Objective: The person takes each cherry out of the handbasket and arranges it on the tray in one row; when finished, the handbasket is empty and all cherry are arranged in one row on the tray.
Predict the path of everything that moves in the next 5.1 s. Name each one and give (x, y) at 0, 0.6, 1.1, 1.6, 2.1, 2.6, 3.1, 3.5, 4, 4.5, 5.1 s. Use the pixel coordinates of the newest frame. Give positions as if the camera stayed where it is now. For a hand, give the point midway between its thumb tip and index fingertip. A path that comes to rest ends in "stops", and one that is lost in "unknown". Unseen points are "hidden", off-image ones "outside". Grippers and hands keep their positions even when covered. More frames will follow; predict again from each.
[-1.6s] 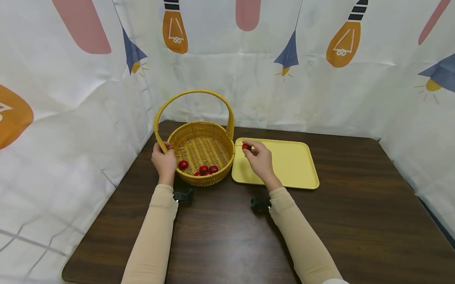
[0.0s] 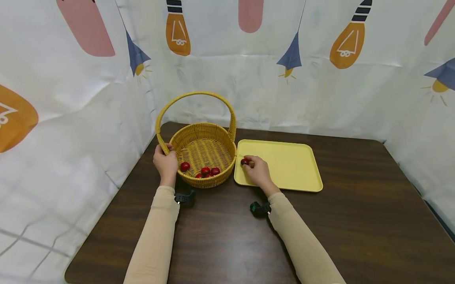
red cherry: (215, 171) (215, 171) (215, 171) (215, 171) hidden hidden hidden (211, 166) (211, 156) (231, 153) (258, 145)
right hand: (237, 162) (236, 163) (239, 154) (216, 158) (201, 163) (207, 173) (209, 171) (202, 170) (200, 156) (222, 153) (247, 146)

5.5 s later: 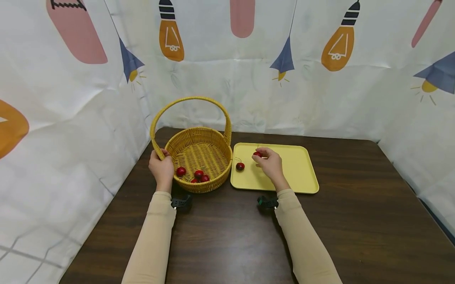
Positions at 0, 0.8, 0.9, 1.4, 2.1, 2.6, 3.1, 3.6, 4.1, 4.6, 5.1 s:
red cherry: (257, 155) (253, 164) (252, 164) stops
right hand: (248, 153) (244, 164) (243, 165) (242, 167) (244, 165) (227, 156) (202, 172) (197, 172) (196, 175) (193, 181) (191, 183)

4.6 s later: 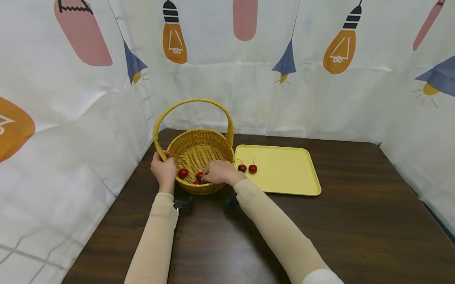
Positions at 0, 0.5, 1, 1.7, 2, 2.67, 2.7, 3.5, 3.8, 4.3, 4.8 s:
red cherry: (206, 177) (205, 174) (204, 171) (211, 163) (219, 161) (250, 157) (251, 156) (269, 159) (268, 165) (269, 165) (265, 168)
right hand: (195, 182) (193, 184) (191, 174) (198, 163) (207, 162) (242, 156) (243, 155) (261, 158) (259, 165) (260, 165) (257, 169)

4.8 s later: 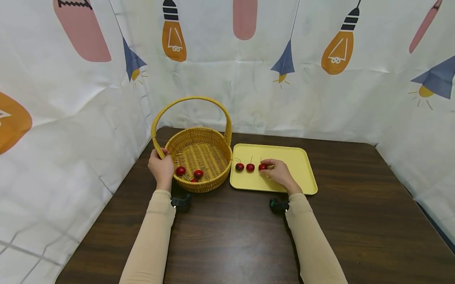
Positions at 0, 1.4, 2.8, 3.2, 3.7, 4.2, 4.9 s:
red cherry: (198, 174) (198, 174) (198, 174) (198, 174) (199, 174) (199, 174) (204, 158)
right hand: (254, 168) (259, 159) (191, 168) (192, 172) (187, 179) (189, 180) (192, 159)

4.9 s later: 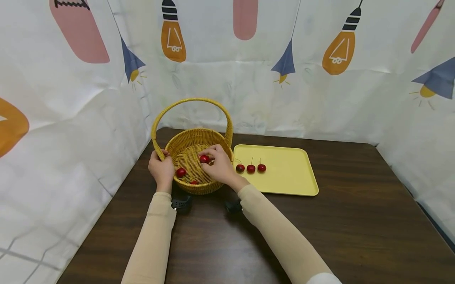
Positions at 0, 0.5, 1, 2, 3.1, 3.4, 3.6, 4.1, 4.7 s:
red cherry: (205, 159) (213, 163) (225, 161) (267, 155) (279, 163) (278, 166) (278, 166) (275, 168) (273, 168)
right hand: (192, 161) (203, 164) (215, 162) (259, 155) (274, 162) (273, 166) (272, 167) (268, 169) (267, 169)

